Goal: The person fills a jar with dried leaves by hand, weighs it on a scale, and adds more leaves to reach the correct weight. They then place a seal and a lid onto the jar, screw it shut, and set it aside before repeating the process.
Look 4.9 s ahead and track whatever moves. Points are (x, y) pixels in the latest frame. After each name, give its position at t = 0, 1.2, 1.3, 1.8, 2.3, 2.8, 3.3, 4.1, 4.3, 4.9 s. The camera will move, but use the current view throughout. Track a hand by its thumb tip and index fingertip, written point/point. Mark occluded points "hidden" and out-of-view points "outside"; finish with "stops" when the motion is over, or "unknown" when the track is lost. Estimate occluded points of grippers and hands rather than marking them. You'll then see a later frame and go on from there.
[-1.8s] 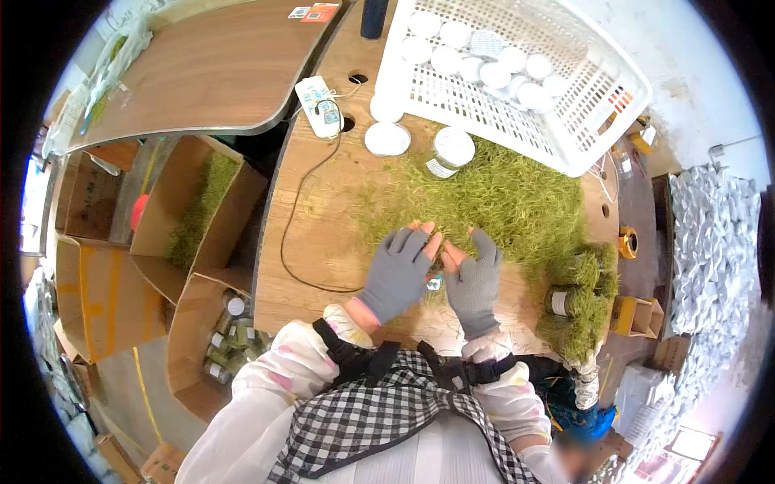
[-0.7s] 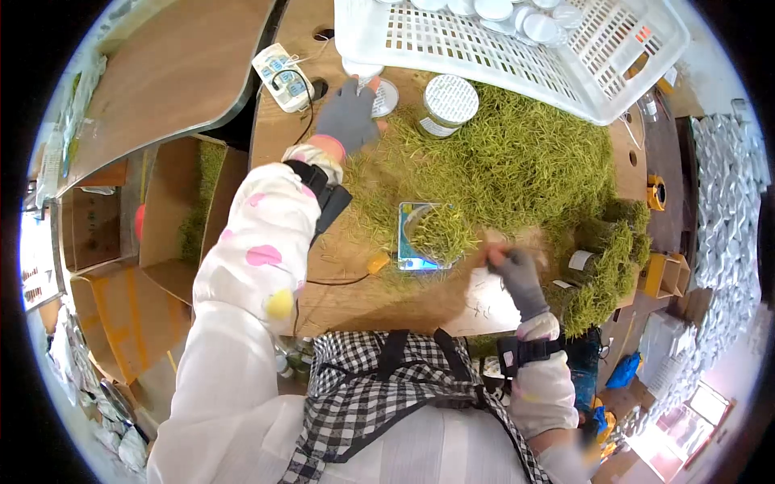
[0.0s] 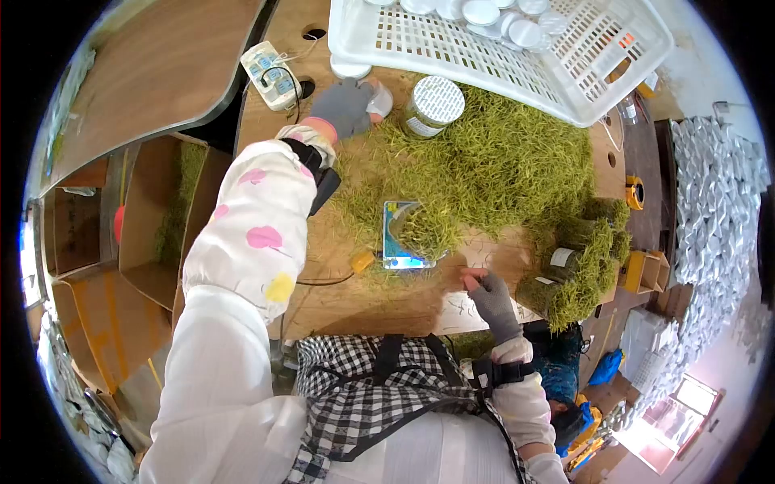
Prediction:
clear labelled jar of dried leaves: (421, 230) (421, 230) (421, 230) (421, 230) (423, 235) (399, 235) (397, 236) (402, 232) (399, 234) (384, 250)
round silver lid with white liner: (377, 99) (352, 160) (414, 226) (516, 239) (460, 209) (423, 230) (409, 243) (414, 237) (411, 238) (409, 264)
left hand: (376, 117)/(369, 83) (321, 157)/(332, 173) (380, 219)/(383, 227) (429, 284)/(381, 226) (423, 255)/(421, 224) (407, 256)/(389, 228) (399, 252)/(393, 232) (397, 237)/(399, 219) (390, 242)/(392, 227) (371, 263)/(363, 237)
right hand: (465, 276)/(463, 271) (469, 269)/(500, 214) (425, 298)/(481, 200) (549, 223)/(529, 196) (440, 208)/(465, 176) (403, 235)/(427, 186) (395, 250)/(406, 198) (399, 247)/(416, 193) (394, 247)/(411, 193) (374, 278)/(390, 208)

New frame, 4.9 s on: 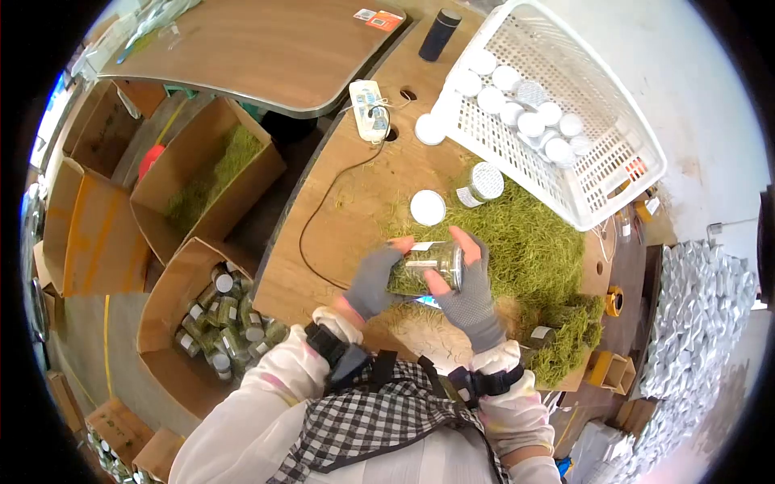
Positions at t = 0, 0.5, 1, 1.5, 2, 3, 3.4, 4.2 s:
clear labelled jar of dried leaves: (424, 269) (446, 265) (456, 284) (467, 310) (474, 312) (454, 286) (465, 296) (451, 323)
round silver lid with white liner: (458, 267) (497, 267) (503, 287) (506, 312) (535, 323) (497, 293) (512, 305) hidden
left hand: (418, 270)/(417, 251) (440, 255)/(422, 228) (458, 310)/(451, 262) (467, 346)/(487, 315) (475, 313)/(461, 259) (447, 275)/(447, 259) (470, 297)/(445, 256) (456, 343)/(470, 301)
right hand: (426, 274)/(458, 227) (513, 249)/(491, 219) (524, 250)/(479, 235) (523, 271)/(478, 259) (550, 316)/(541, 268) (538, 297)/(534, 268) (535, 295)/(515, 265) (499, 301)/(470, 289)

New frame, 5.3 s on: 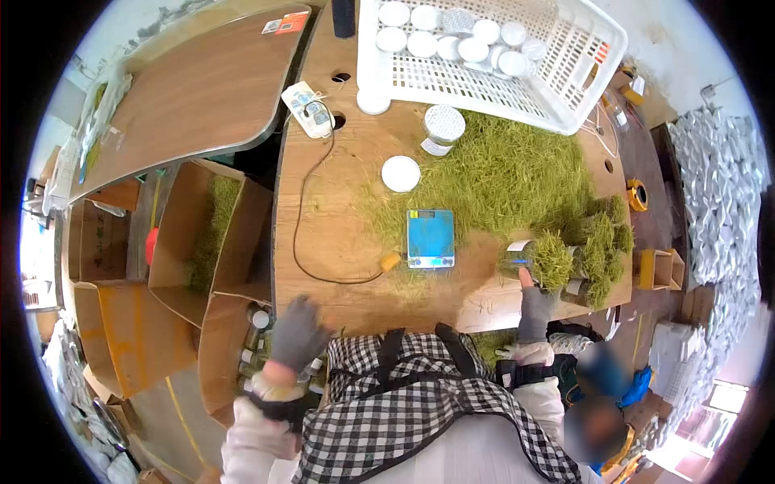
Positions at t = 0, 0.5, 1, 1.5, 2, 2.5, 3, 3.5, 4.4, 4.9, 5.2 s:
clear labelled jar of dried leaves: (536, 260) (543, 278) (534, 259) (529, 256) (491, 233) (444, 223) (443, 219) (443, 219) (444, 216) (452, 221) (448, 221)
left hand: (333, 324)/(316, 299) (457, 296)/(463, 258) (438, 293)/(444, 263) (443, 279)/(447, 261) (398, 296)/(403, 275) (354, 304)/(350, 288) (368, 285)/(363, 267) (428, 256)/(404, 199) (439, 233)/(436, 214) (445, 234)/(440, 216) (446, 235)/(440, 218)
right hand: (521, 267)/(548, 255) (533, 291)/(556, 276) (517, 276)/(540, 257) (514, 271)/(539, 252) (474, 256)/(493, 227) (434, 251)/(459, 210) (453, 283)/(455, 273) (465, 259)/(492, 221) (457, 235)/(462, 218) (465, 224)/(487, 209) (474, 221)/(487, 215)

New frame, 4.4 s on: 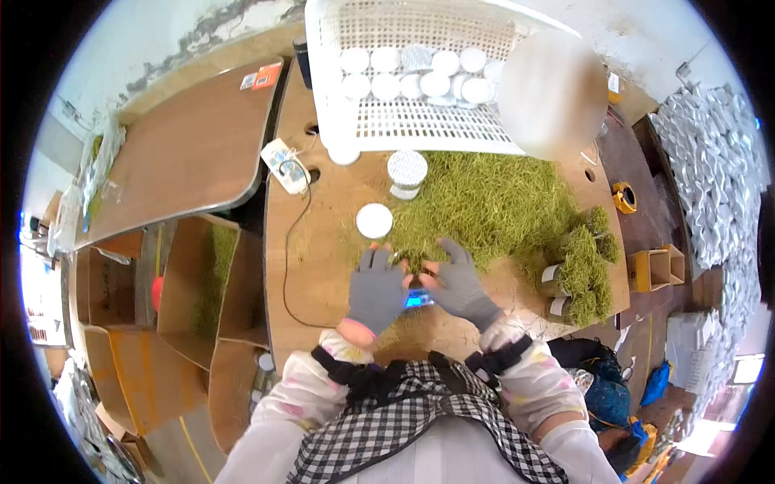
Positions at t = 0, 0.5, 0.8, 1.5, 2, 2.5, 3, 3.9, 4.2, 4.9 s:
left hand: (406, 277)/(402, 259) (411, 278)/(406, 261) (413, 278)/(406, 262) (407, 282)/(397, 265) (406, 290)/(411, 262) (406, 288)/(405, 262) (337, 304)/(320, 282) (401, 291)/(387, 260) (410, 283)/(409, 259) (407, 276)/(403, 257)
right hand: (425, 277)/(429, 259) (440, 261)/(461, 244) (450, 256)/(463, 249) (416, 266)/(421, 253) (414, 278)/(413, 265) (418, 281)/(420, 259) (456, 313)/(457, 312) (433, 293)/(450, 255) (425, 284)/(426, 260) (424, 275)/(416, 252)

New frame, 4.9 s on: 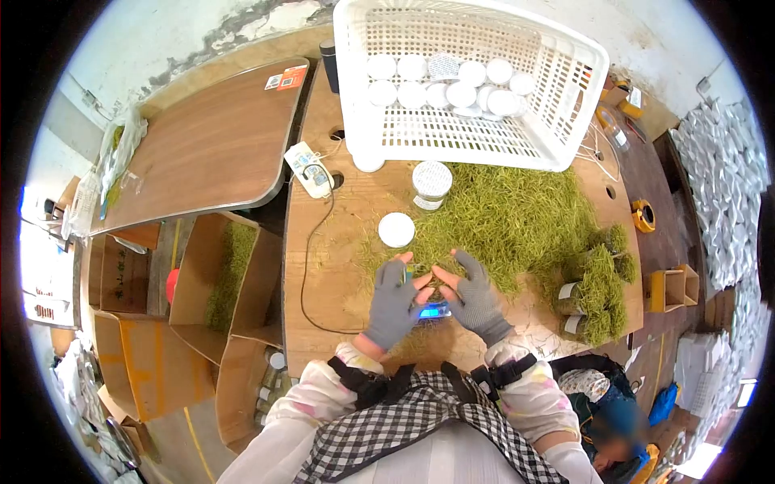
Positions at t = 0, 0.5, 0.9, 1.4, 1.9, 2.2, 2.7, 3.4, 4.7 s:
clear labelled jar of dried leaves: (430, 278) (427, 282) (424, 281) (422, 284) (421, 286) (413, 287) (402, 299) (395, 301) (421, 319)
round silver lid with white liner: (396, 230) (395, 229) (368, 258) (431, 293) (445, 257) (424, 271) (417, 283) (422, 297) (481, 305)
left hand: (427, 288)/(425, 270) (388, 243)/(389, 236) (362, 262)/(359, 265) (413, 296)/(415, 286) (413, 301)/(406, 287) (417, 291)/(412, 288) (400, 294)/(398, 293) (371, 290)/(388, 278) (414, 360)/(374, 299)
right hand: (444, 288)/(438, 265) (444, 287)/(437, 266) (441, 289)/(442, 260) (411, 322)/(423, 253) (430, 262)/(442, 233) (411, 281)/(422, 245) (410, 306)/(404, 264) (410, 306)/(419, 257) (490, 283)/(460, 235)

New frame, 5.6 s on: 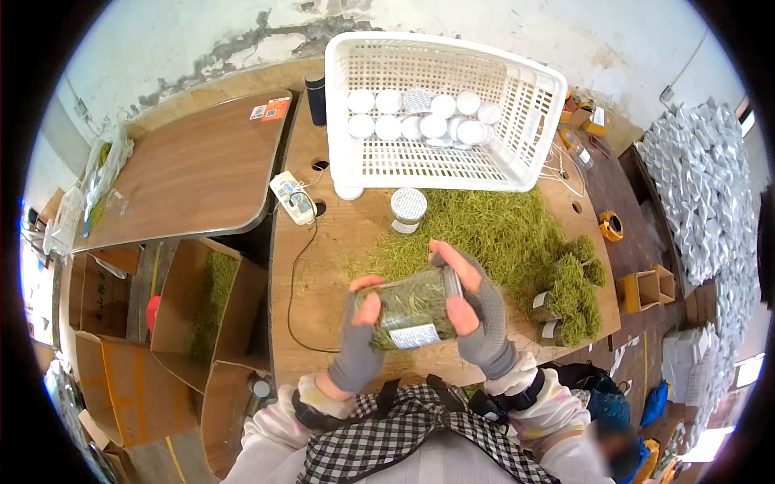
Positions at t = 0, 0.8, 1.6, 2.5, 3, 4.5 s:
clear labelled jar of dried leaves: (409, 310) (432, 320) (330, 344) hidden hidden hidden
clear labelled jar of dried leaves: (563, 332) (563, 332) (563, 332) (565, 329) (542, 343) (412, 295)
round silver lid with white liner: (454, 300) hidden (355, 335) hidden hidden hidden
left hand: (373, 300)/(378, 276) (432, 335)/(412, 293) (326, 346)/(302, 327) (348, 350)/(331, 335) (349, 355)/(335, 341) (355, 346)/(341, 329)
right hand: (453, 291)/(443, 243) (462, 276)/(425, 281) (442, 314)/(431, 315) (552, 328)/(584, 326) (532, 344)/(571, 340) (417, 352)/(403, 327)

